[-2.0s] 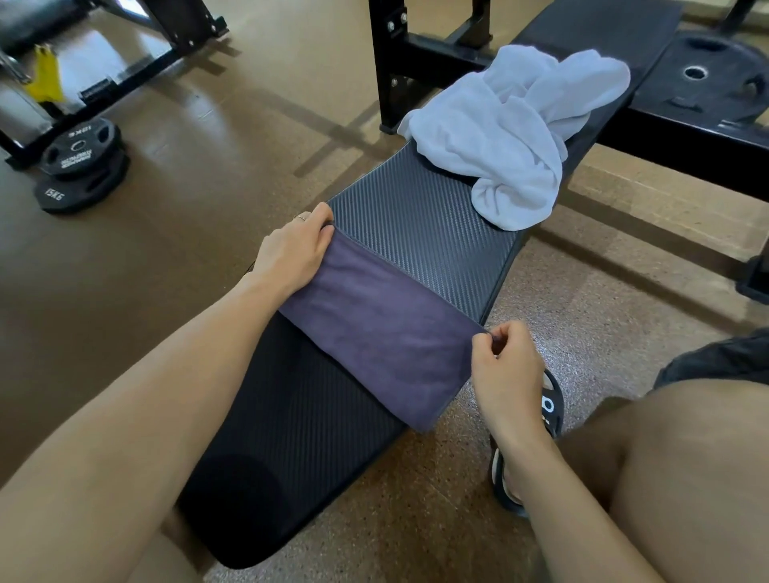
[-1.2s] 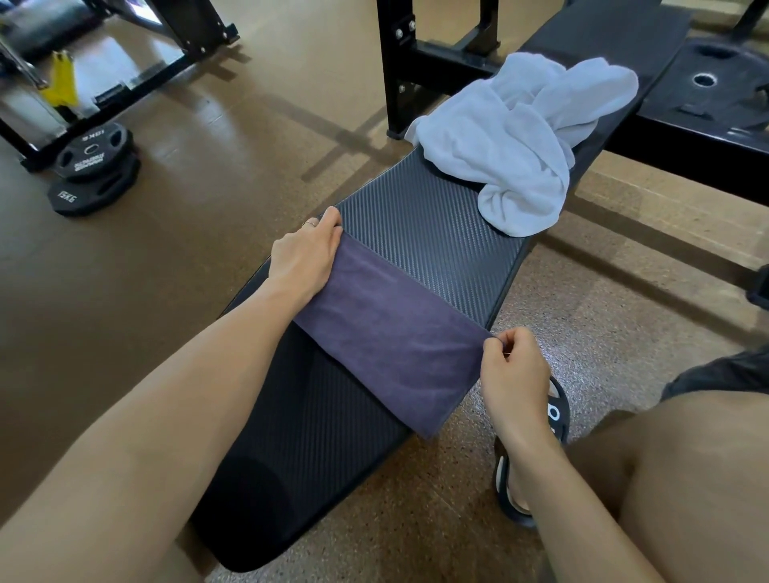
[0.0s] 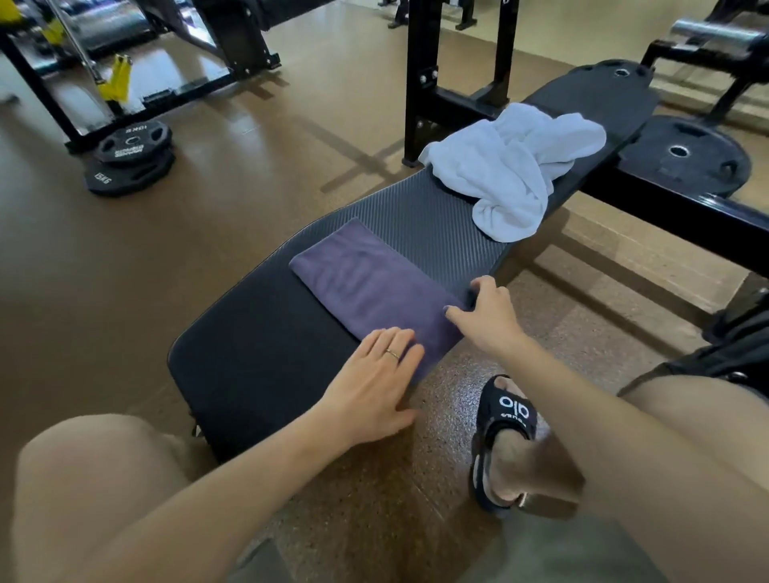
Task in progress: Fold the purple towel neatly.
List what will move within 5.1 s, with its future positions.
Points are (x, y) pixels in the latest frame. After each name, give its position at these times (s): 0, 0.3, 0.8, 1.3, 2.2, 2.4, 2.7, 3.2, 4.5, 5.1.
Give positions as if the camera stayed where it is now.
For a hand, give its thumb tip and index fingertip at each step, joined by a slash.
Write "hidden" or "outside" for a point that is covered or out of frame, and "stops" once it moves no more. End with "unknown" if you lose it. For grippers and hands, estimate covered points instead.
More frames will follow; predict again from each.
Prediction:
purple towel: (379, 295) (381, 299) (363, 311) (361, 308) (357, 291) (356, 291) (356, 291) (356, 291) (355, 283) (352, 279)
left hand: (417, 408)/(410, 351) (397, 386)/(399, 365) (350, 401)/(356, 377) (356, 396)/(347, 374) (326, 313)/(329, 325) (327, 315)/(328, 319) (332, 316)/(323, 316) (327, 314)/(322, 318) (323, 300)/(316, 289) (334, 309)/(333, 298)
right hand: (446, 309)/(470, 289) (443, 329)/(455, 297) (421, 412)/(364, 356) (406, 355)/(384, 351) (401, 310)/(421, 327) (398, 308)/(418, 324) (409, 309)/(413, 290) (398, 346)/(381, 318) (388, 271)/(405, 268) (390, 313)/(371, 291)

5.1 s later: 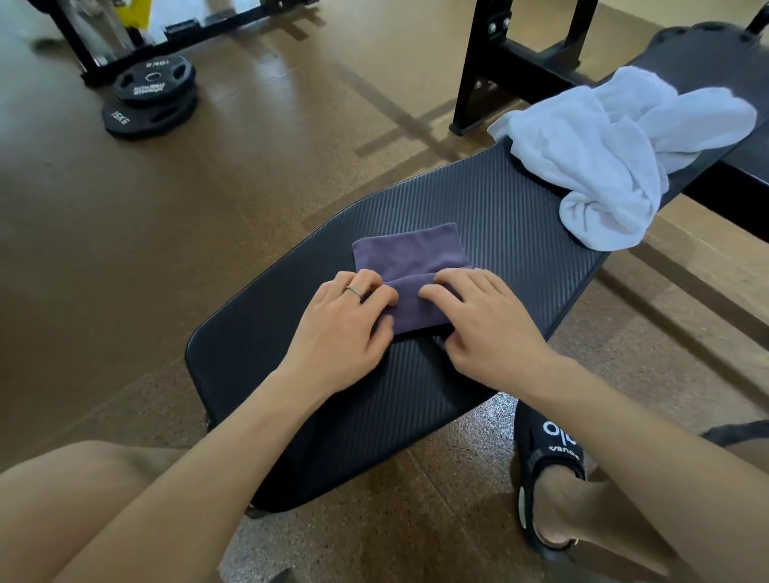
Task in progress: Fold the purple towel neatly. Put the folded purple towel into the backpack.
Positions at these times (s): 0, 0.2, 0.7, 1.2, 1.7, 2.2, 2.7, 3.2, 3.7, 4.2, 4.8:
purple towel: (412, 282) (412, 283) (415, 310) (415, 313) (415, 320) (423, 409) (690, 410) outside outside outside outside
left hand: (387, 318)/(385, 302) (387, 338)/(379, 304) (363, 292)/(364, 295) (372, 299)/(381, 290) (399, 327)/(385, 310) (406, 454)/(408, 400) (646, 427)/(645, 381) outside outside outside outside
right hand: (459, 333)/(433, 298) (468, 322)/(439, 291) (461, 286)/(454, 273) (458, 297)/(448, 280) (441, 357)/(422, 305) (470, 435)/(437, 387) (739, 437)/(762, 419) outside outside outside outside

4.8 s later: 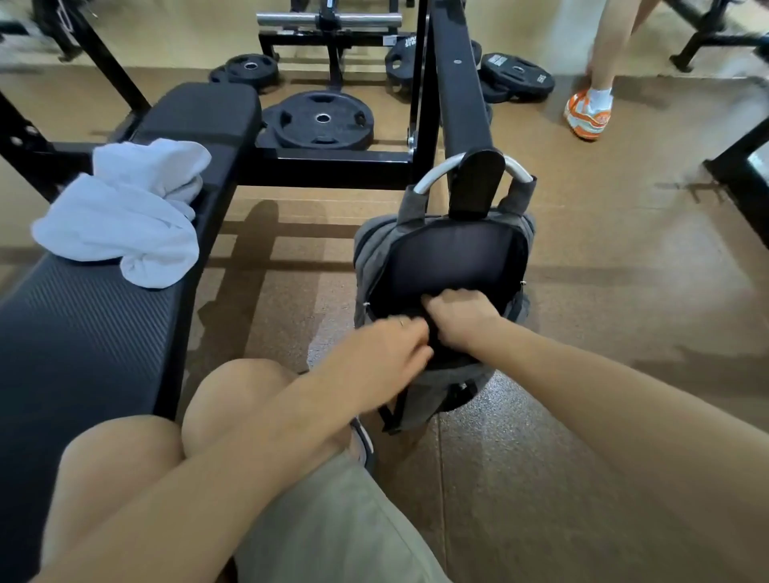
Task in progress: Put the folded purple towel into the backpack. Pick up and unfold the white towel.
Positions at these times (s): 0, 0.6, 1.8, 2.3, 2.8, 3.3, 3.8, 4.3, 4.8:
white towel: (120, 228) (120, 228) (120, 228) (123, 229) (53, 298) (114, 383) (51, 425) outside (52, 414)
left hand: (434, 348)/(417, 345) (393, 312)/(398, 305) (172, 297)/(173, 290) (159, 324)/(143, 302) (91, 326)/(44, 316) (47, 427)/(51, 412) outside outside outside
right hand: (440, 319)/(430, 302) (447, 331)/(436, 313) (223, 268)/(212, 250) (185, 255)/(192, 252) (23, 332)/(15, 328) (112, 403)/(57, 416) (74, 357)/(63, 359) (65, 309)/(76, 304) outside

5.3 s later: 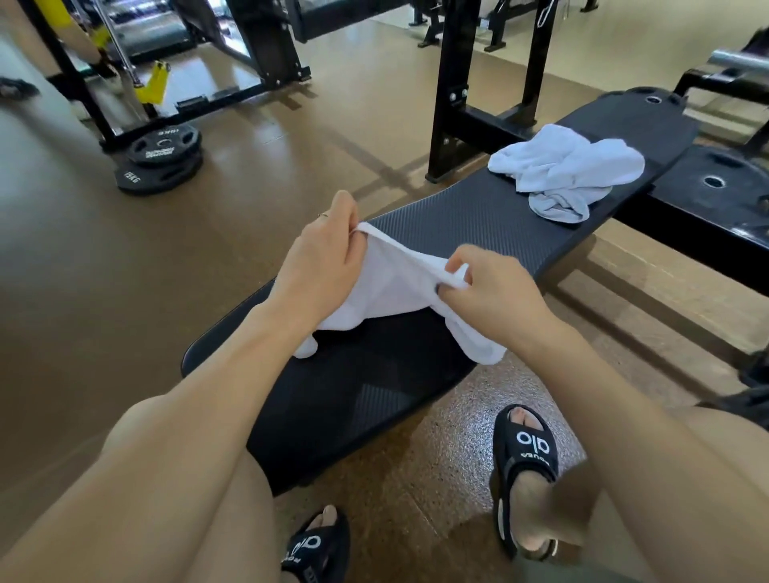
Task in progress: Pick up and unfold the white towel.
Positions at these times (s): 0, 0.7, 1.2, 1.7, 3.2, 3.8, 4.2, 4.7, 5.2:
white towel: (396, 286) (406, 280) (424, 306) (434, 304) (424, 290) (399, 269) (362, 326) (476, 354) (419, 282)
left hand: (354, 229)/(350, 235) (376, 242)/(367, 242) (403, 275)/(409, 270) (417, 272)/(406, 269) (306, 256)/(293, 269) (348, 148)/(309, 168) (397, 190)/(350, 203) (434, 205)/(427, 200) (377, 180)/(381, 175)
right hand: (446, 285)/(449, 272) (457, 236)/(440, 231) (442, 237)/(429, 239) (454, 229)/(435, 224) (556, 206)/(554, 201) (552, 161)/(544, 124) (385, 235)/(354, 184) (440, 189)/(430, 177) (415, 126)/(410, 132)

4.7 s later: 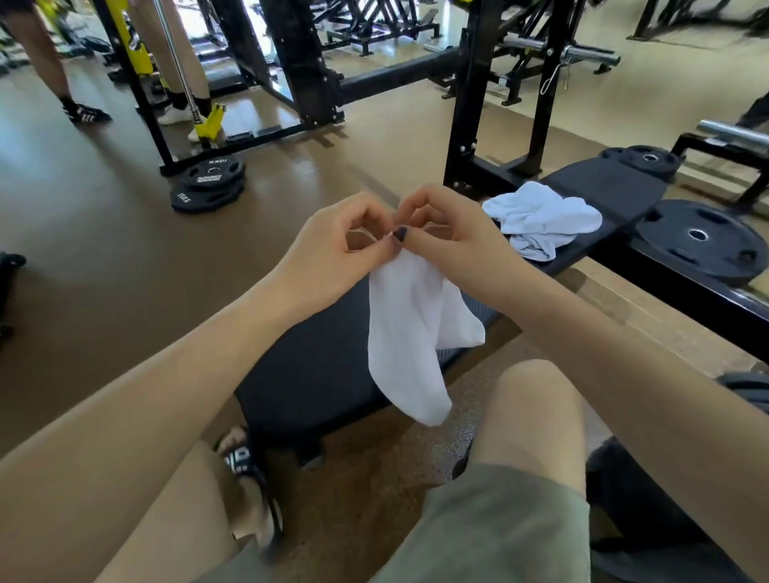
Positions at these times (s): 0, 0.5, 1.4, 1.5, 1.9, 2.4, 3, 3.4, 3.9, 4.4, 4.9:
white towel: (415, 325) (392, 287) (388, 263) (389, 258) (382, 243) (385, 233) (388, 233) (385, 233) (388, 231) (382, 182) (390, 287)
left hand: (399, 242)/(394, 239) (372, 225)/(374, 223) (364, 252)/(330, 255) (351, 258)/(324, 264) (310, 239)/(293, 249) (284, 199)/(290, 204) (289, 185)/(297, 180) (284, 185)/(295, 183) (282, 186)/(292, 189) (287, 123)/(292, 123) (319, 344)/(322, 344)
right hand: (403, 234)/(397, 227) (395, 197)/(390, 201) (426, 165)/(432, 171) (437, 160)/(442, 164) (469, 156)/(469, 161) (494, 168)/(504, 175) (510, 188)/(514, 179) (494, 185)/(487, 186) (509, 178)/(505, 184) (483, 117)/(479, 118) (479, 325)/(475, 327)

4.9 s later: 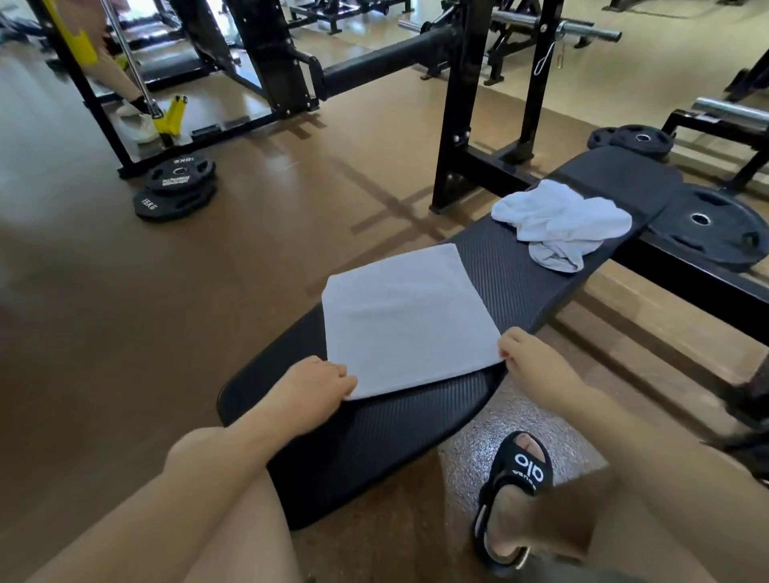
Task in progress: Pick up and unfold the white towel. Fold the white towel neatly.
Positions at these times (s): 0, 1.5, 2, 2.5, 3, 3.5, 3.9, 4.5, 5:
white towel: (408, 321) (410, 348) stops
left hand: (332, 397)/(336, 397) (342, 298)/(333, 298) (335, 302)/(335, 301) (340, 302)/(344, 303) (304, 299)/(305, 287) (369, 341)/(354, 304) (379, 412)/(374, 360) (347, 445)/(355, 442) (357, 373)/(350, 347)
right hand: (512, 358)/(509, 361) (404, 356)/(409, 326) (403, 354)/(408, 324) (403, 355)/(408, 324) (402, 354)/(407, 324) (402, 354)/(408, 322) (403, 354)/(408, 323) (382, 409)/(380, 371) (377, 380)/(371, 345)

